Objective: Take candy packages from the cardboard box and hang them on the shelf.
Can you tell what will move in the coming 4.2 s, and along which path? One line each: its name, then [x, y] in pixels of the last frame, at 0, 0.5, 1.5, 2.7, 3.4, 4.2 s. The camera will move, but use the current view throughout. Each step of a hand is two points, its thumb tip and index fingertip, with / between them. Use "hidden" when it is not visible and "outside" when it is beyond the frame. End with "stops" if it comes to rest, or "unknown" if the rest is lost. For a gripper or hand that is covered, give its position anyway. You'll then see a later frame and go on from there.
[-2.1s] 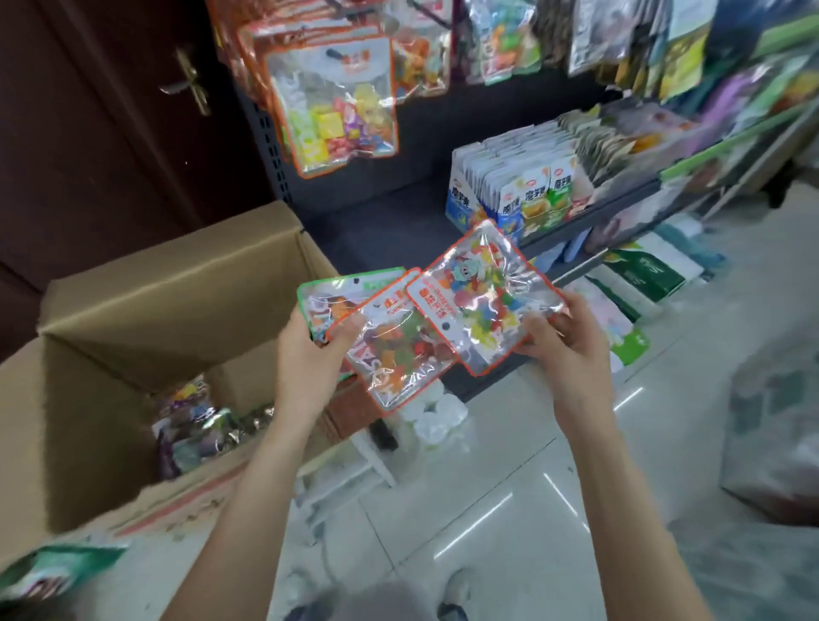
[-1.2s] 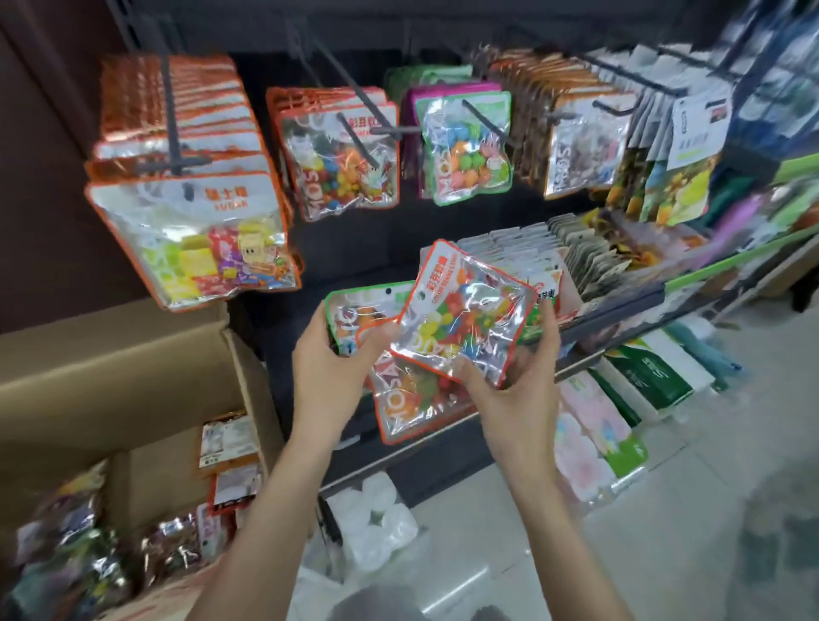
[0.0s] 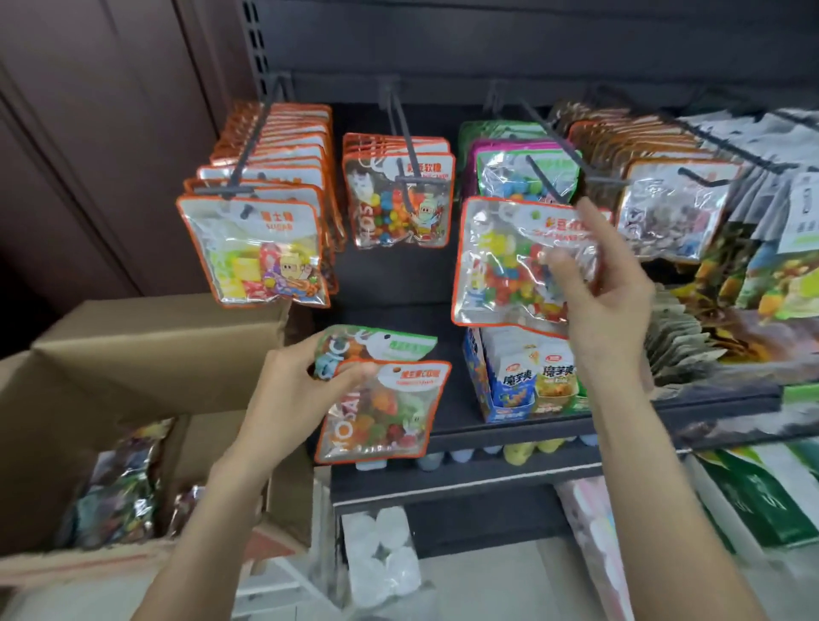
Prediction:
orange-edged jelly bean packet: [525, 266] [417, 247] [397, 201] stops
orange-edged fruit gummy packet: [384, 411] [404, 368] [387, 356] [553, 358] [571, 283] [531, 252]
green-edged gumball packet: [367, 351] [387, 300] [371, 297] [483, 296] [540, 235] [524, 189]
left hand: [377, 365]/[374, 348] [395, 312]/[388, 299] [381, 301]/[369, 286] [469, 251]/[482, 259] [550, 205]/[546, 198] [514, 162]/[508, 149]
right hand: [553, 248]/[581, 203] [454, 236]/[462, 190] [446, 208]/[458, 175] [583, 304]/[575, 303] [615, 236]/[602, 231] [570, 208]/[559, 214]

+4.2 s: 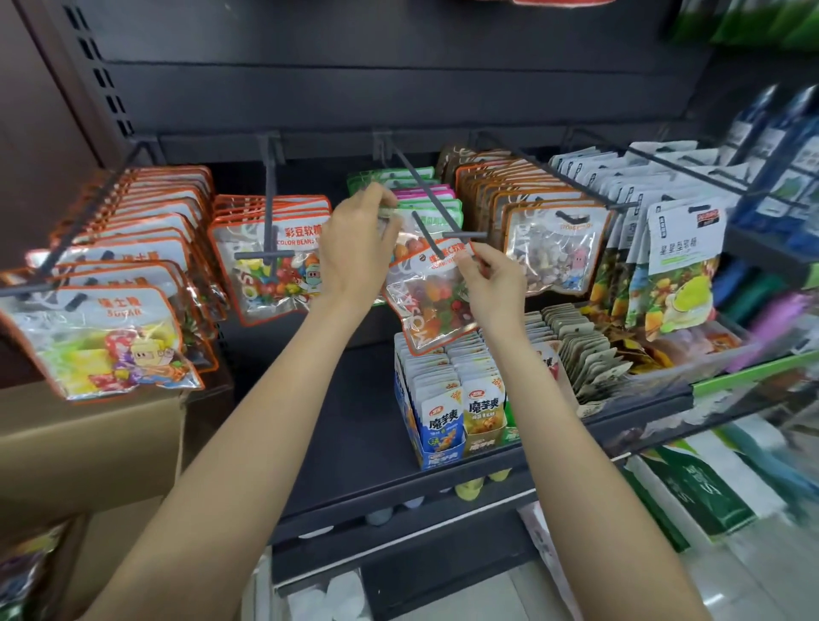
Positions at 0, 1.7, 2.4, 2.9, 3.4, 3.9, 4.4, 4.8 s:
orange-edged fruit gummy packet: [433, 296] [278, 226] [284, 236] stops
green-edged gumball packet: [412, 237] [414, 254] stops
orange-edged jelly bean packet: hidden hidden [155, 580] [155, 580] [129, 553] [104, 526] [80, 500] outside
brown-edged stone candy packet: [165, 519] [165, 519] [165, 519] [165, 519] [165, 519] [161, 512] [67, 470] [17, 454]
green-edged gumball packet: hidden hidden outside outside outside outside [19, 571] outside
left hand: [396, 213]/[389, 201] [286, 248]/[237, 201] [239, 459]/[253, 424] outside outside/[46, 559] outside/[62, 598] [33, 564]/[47, 543] outside
right hand: [460, 250]/[452, 257] [293, 233]/[303, 202] [308, 399]/[299, 388] [65, 539]/[50, 542] [133, 589]/[149, 508] [173, 538]/[168, 492] [93, 487]/[113, 457] [23, 487]/[65, 456]

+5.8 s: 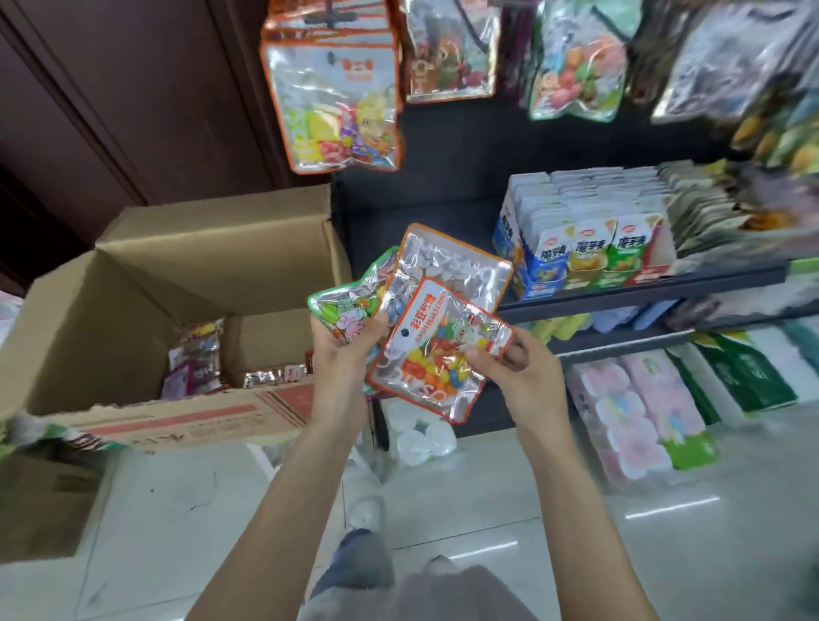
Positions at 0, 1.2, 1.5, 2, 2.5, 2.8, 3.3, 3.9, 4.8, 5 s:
orange-edged jelly bean packet: [439, 350] [531, 133] [492, 107] [486, 102] [445, 43] stops
brown-edged stone candy packet: [448, 275] [487, 238] [448, 238] [464, 257] [474, 215] [505, 208] [599, 176] [722, 113] [756, 51] [725, 55]
green-edged gumball packet: [356, 305] [438, 185] [426, 174] [457, 185] [456, 142] [454, 154] [517, 168] [700, 137] [788, 84] [758, 89]
pink-edged pastel candy packet: hidden hidden hidden hidden hidden hidden [523, 241] [594, 214] [710, 170] [684, 175]
left hand: [389, 318]/[363, 302] [449, 205]/[418, 179] [428, 204]/[398, 157] [448, 216]/[435, 163] [452, 166]/[422, 131] [455, 177]/[432, 153] [509, 169]/[495, 153] [676, 160]/[694, 108] [749, 85]/[748, 69] [724, 85]/[720, 77]
right hand: [463, 351]/[480, 327] [530, 154]/[558, 86] [498, 116]/[522, 55] [491, 111]/[519, 48] [471, 62]/[480, 37] [531, 137]/[547, 93] [628, 185]/[618, 178] [748, 74]/[738, 77] [806, 9]/[816, 17] [780, 13]/[790, 26]

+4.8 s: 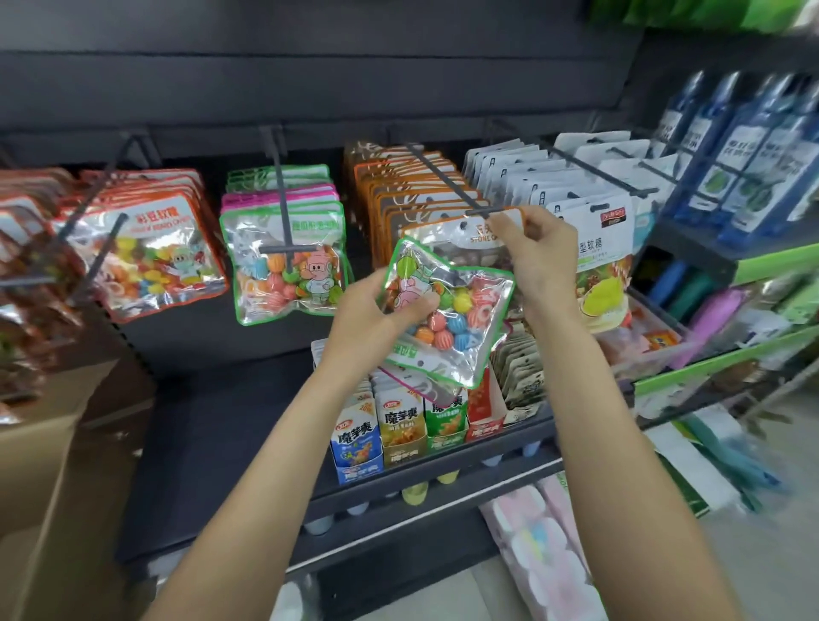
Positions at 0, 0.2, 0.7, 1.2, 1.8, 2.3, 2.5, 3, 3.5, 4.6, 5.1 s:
brown-edged stone candy packet: [463, 246] [444, 246] [447, 261] stops
green-edged gumball packet: [444, 311] [431, 308] [398, 349] [344, 364] [345, 315] [330, 311] [337, 309] [330, 295] [325, 293] [302, 232] [260, 237]
pink-edged pastel candy packet: [422, 384] [409, 383] [367, 409] [315, 443] [233, 403] [229, 393] [254, 374] [266, 343] [278, 337] [262, 300] [286, 376]
left hand: [439, 293]/[433, 278] [425, 289]/[421, 279] [397, 337]/[390, 325] [312, 431]/[302, 367] [222, 376]/[217, 377] [203, 350]/[210, 340] [245, 322]/[244, 324] [252, 285]/[242, 289] [245, 286]/[243, 287] [238, 255]/[232, 250] [295, 339]/[290, 308]
right hand: [487, 214]/[490, 225] [473, 214]/[479, 228] [444, 310]/[469, 275] [344, 344]/[382, 322] [355, 322]/[363, 327] [329, 327]/[340, 320] [334, 328]/[346, 319] [324, 286]/[330, 255] [337, 270]/[335, 261] [317, 247]/[330, 205] [293, 350]/[316, 286]

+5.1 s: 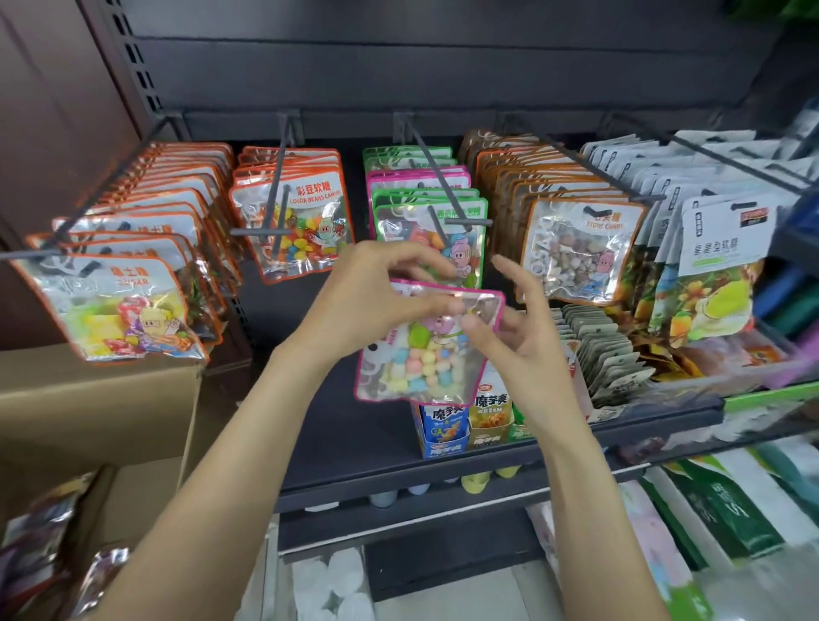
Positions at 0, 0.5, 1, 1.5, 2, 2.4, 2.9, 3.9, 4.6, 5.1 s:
pink-edged pastel candy packet: [427, 343] [464, 289] [444, 289] [434, 263] [426, 247] stops
pink-edged pastel candy packet: hidden hidden hidden hidden hidden hidden hidden outside [15, 560] outside
brown-edged stone candy packet: hidden hidden hidden hidden hidden hidden hidden [21, 525] [41, 502] [42, 428]
large orange-edged candy packet: hidden hidden hidden hidden hidden hidden hidden [33, 490] [42, 477] [16, 408]
left hand: [468, 306]/[462, 277] [432, 275]/[430, 238] [430, 270]/[428, 247] [420, 251]/[420, 223] [407, 244]/[405, 208] [380, 280]/[379, 237] outside/[22, 609] outside outside outside
right hand: [458, 316]/[479, 260] [500, 304]/[507, 303] [469, 266]/[473, 238] [421, 267]/[451, 231] [413, 278]/[458, 223] [441, 294]/[464, 255] [227, 555]/[210, 545] outside/[72, 475] [36, 529]/[65, 479] [45, 463]/[55, 414]

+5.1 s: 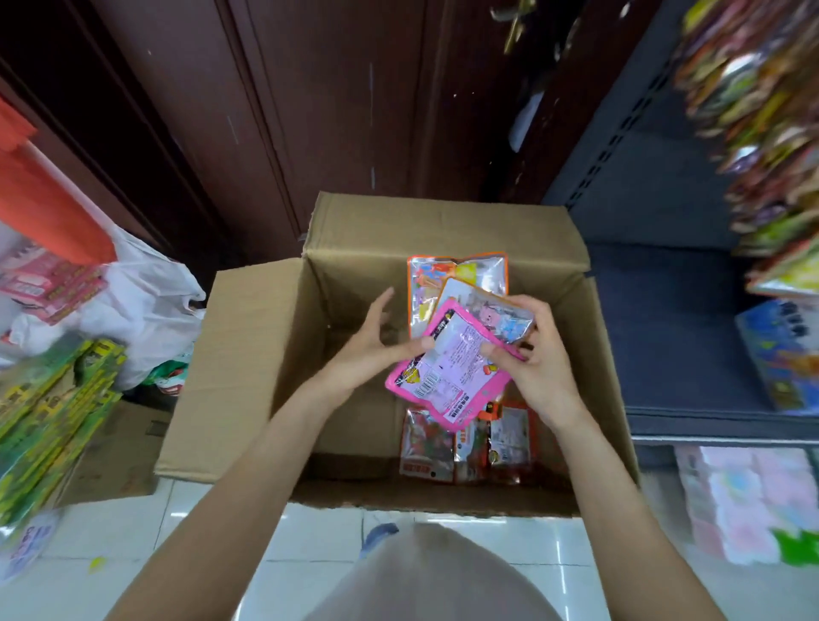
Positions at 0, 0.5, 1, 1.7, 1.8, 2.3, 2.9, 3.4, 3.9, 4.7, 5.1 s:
pink-edged pastel candy packet: [453, 364] [474, 362] [767, 558] outside outside outside outside outside outside outside outside
brown-edged stone candy packet: [489, 314] [506, 297] [731, 404] outside outside outside outside outside outside outside outside
large orange-edged candy packet: [454, 284] [472, 275] [727, 416] outside outside outside outside outside outside outside outside
left hand: [443, 346]/[399, 289] [468, 351]/[452, 298] [722, 515]/[673, 427] outside outside outside outside outside outside outside outside
right hand: [480, 348]/[503, 302] [501, 325]/[522, 298] [760, 473]/[779, 460] outside outside outside outside outside outside outside outside

